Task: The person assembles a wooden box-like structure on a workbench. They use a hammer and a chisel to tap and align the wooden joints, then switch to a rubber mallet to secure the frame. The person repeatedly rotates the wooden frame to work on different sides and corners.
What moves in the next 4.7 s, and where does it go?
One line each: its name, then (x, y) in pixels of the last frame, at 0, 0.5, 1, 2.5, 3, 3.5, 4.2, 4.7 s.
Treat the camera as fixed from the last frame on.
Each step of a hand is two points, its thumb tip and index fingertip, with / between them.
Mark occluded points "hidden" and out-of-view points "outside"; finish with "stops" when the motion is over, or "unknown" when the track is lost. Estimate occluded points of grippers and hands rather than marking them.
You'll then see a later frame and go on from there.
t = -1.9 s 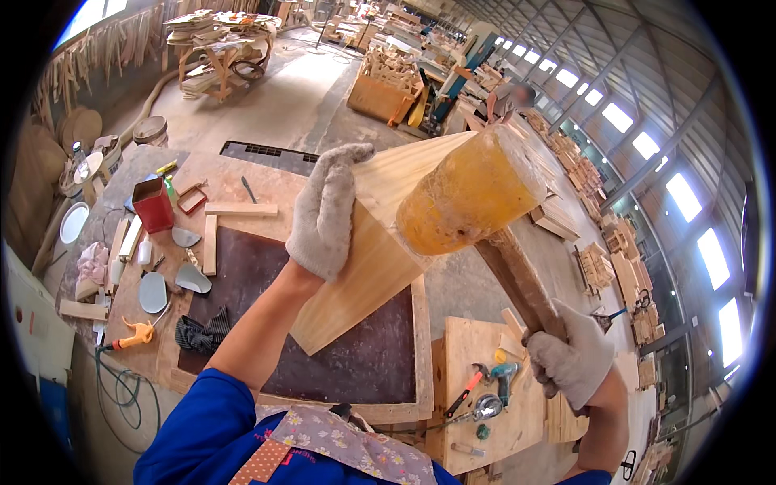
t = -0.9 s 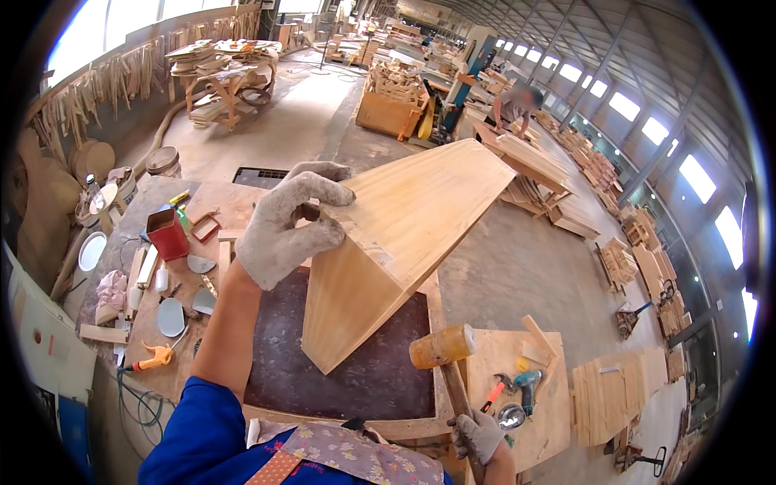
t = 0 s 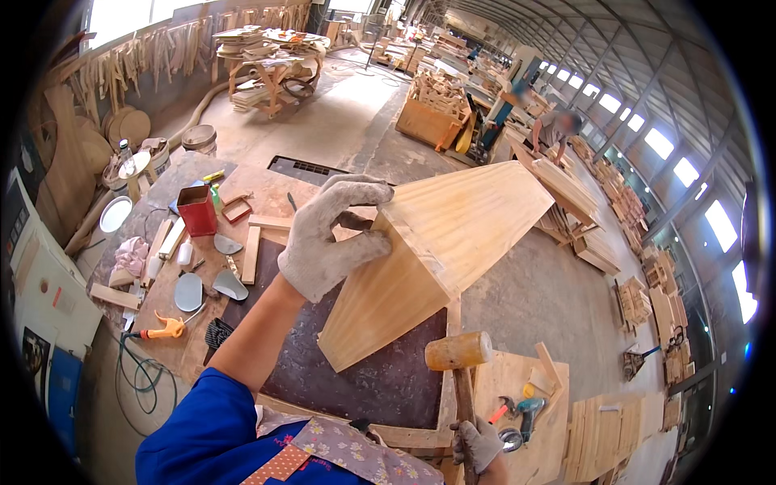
wooden box frame: (427, 249) (436, 249) (420, 248) (410, 244) (418, 248) (420, 245) (416, 244) (414, 242)
yellow rubber mallet with wooden handle: (462, 383) (442, 376) (423, 333) (379, 317) (392, 388) (388, 400) (395, 365) (394, 295)
left hand: (386, 245)/(383, 190) (383, 241)/(381, 208) (314, 270)/(338, 280) (309, 272)/(309, 266) (332, 232)/(326, 103) (334, 237)/(334, 135) (343, 334)/(298, 250) (328, 338)/(302, 288)
right hand: (464, 422)/(455, 428) (446, 413)/(442, 417) (422, 371)/(427, 371) (387, 359)/(392, 349) (395, 420)/(399, 419) (386, 425)/(398, 425) (396, 408)/(401, 404) (397, 341)/(406, 325)

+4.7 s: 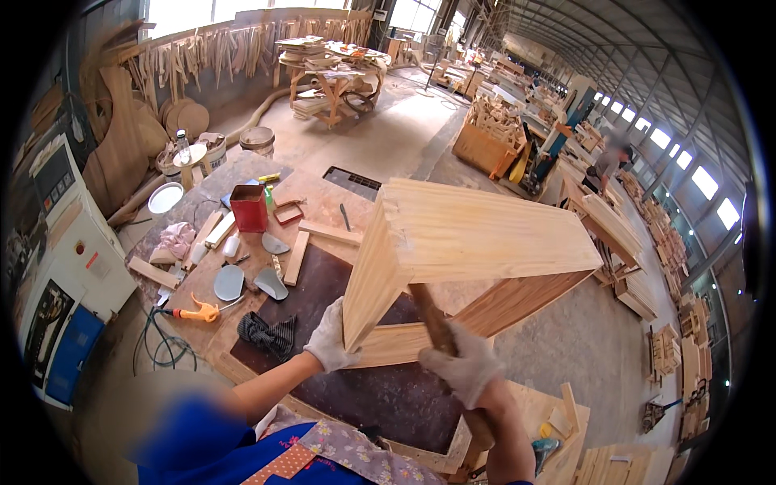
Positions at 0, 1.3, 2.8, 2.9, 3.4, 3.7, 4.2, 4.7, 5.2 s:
wooden box frame: (458, 267) (458, 264) (492, 281) (492, 280) (485, 281) (483, 286) (487, 282) (466, 272) (489, 278)
yellow rubber mallet with wooden handle: (430, 315) (414, 390) (407, 405) stops
left hand: (360, 348)/(343, 296) (359, 273)/(330, 141) (365, 259)/(356, 136) (365, 258)/(355, 135) (360, 251)/(350, 164) (345, 260)/(345, 196) (403, 275)/(402, 213) (403, 281)/(368, 169) (385, 272)/(369, 186)
right hand: (425, 359)/(437, 346) (409, 424)/(413, 420) (384, 431)/(388, 434) (383, 431)/(387, 434) (384, 431)/(388, 434) (386, 432)/(390, 435) (388, 437)/(396, 438) (388, 436)/(395, 436) (384, 432)/(391, 436)

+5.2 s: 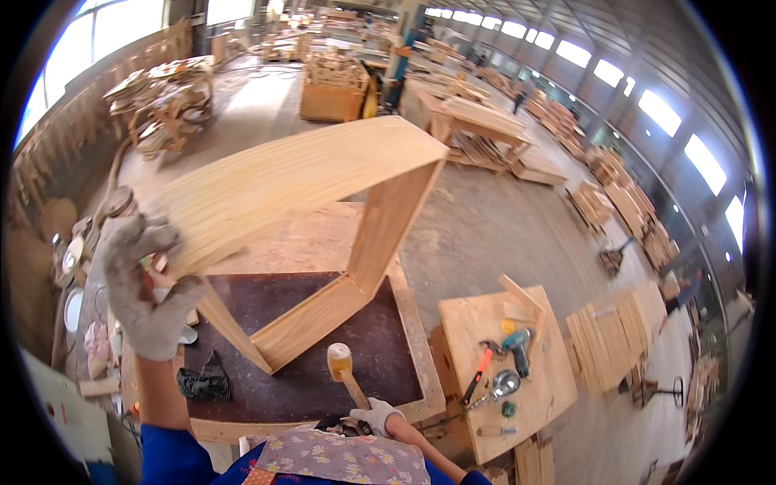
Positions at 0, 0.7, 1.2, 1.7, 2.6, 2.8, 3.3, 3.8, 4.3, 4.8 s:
wooden box frame: (301, 236) (312, 238) (317, 238) (323, 237) (306, 236) (303, 229) (308, 231) (286, 225) (294, 241) (297, 276)
yellow rubber mallet with wooden handle: (349, 380) (383, 370) (412, 376) (497, 366) (542, 424) (536, 426) (534, 423) (526, 434) stops
flat metal chisel: (497, 430) (497, 430) (497, 430) (497, 430) (497, 430) (497, 430) (497, 430) (515, 400) (537, 356) (376, 341)
left hand: (201, 284)/(140, 219) (195, 281)/(153, 238) (189, 279)/(160, 243) (182, 276)/(163, 242) (123, 240)/(119, 211) (123, 253)/(119, 224) (133, 268)/(129, 235) (123, 226)/(131, 200) (152, 259)/(158, 233) (193, 261)/(221, 281)
right hand: (349, 412)/(361, 411) (371, 402)/(375, 403) (395, 402)/(397, 404) (469, 393)/(469, 395) (509, 439)/(508, 443) (505, 440)/(508, 444) (498, 439)/(508, 443) (476, 436)/(483, 438) (534, 372)/(536, 358) (422, 399)/(403, 353)

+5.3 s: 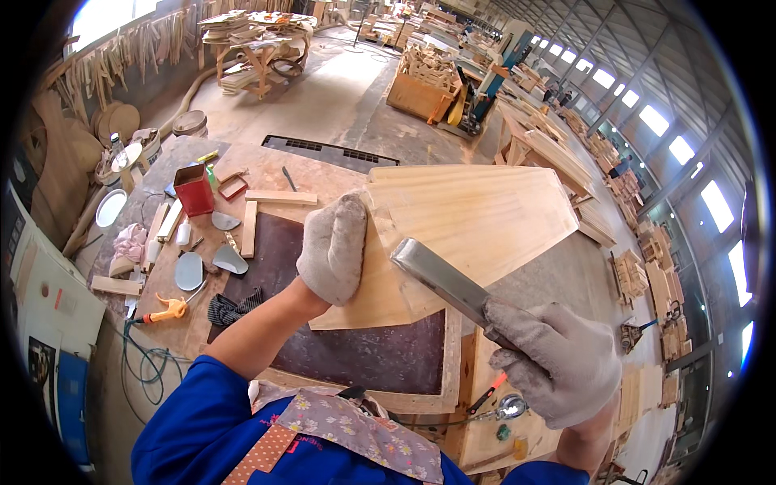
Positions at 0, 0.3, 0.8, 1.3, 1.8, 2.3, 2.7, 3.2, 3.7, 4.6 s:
wooden box frame: (443, 240) (451, 244) (452, 251) (458, 240) (433, 237) (441, 244) (445, 245) (438, 236) (446, 243) (408, 213)
flat metal chisel: (463, 295) (443, 270) (441, 273) (449, 267) (459, 332) (485, 325) (492, 313) (479, 299) (480, 327) (581, 348)
left hand: (349, 201)/(362, 230) (354, 204)/(369, 234) (358, 208)/(373, 240) (342, 195)/(377, 212) (344, 183)/(368, 216) (358, 210)/(373, 211) (355, 194)/(369, 232) (346, 196)/(356, 216) (354, 196)/(367, 234) (287, 170)/(276, 133)
right hand: (502, 357)/(496, 305) (484, 348)/(480, 301) (481, 351)/(483, 290) (465, 347)/(470, 288) (485, 403)/(494, 346) (510, 390)/(519, 339) (524, 361)/(519, 323) (500, 347)/(499, 305) (502, 382)/(501, 339) (562, 362)/(561, 351)

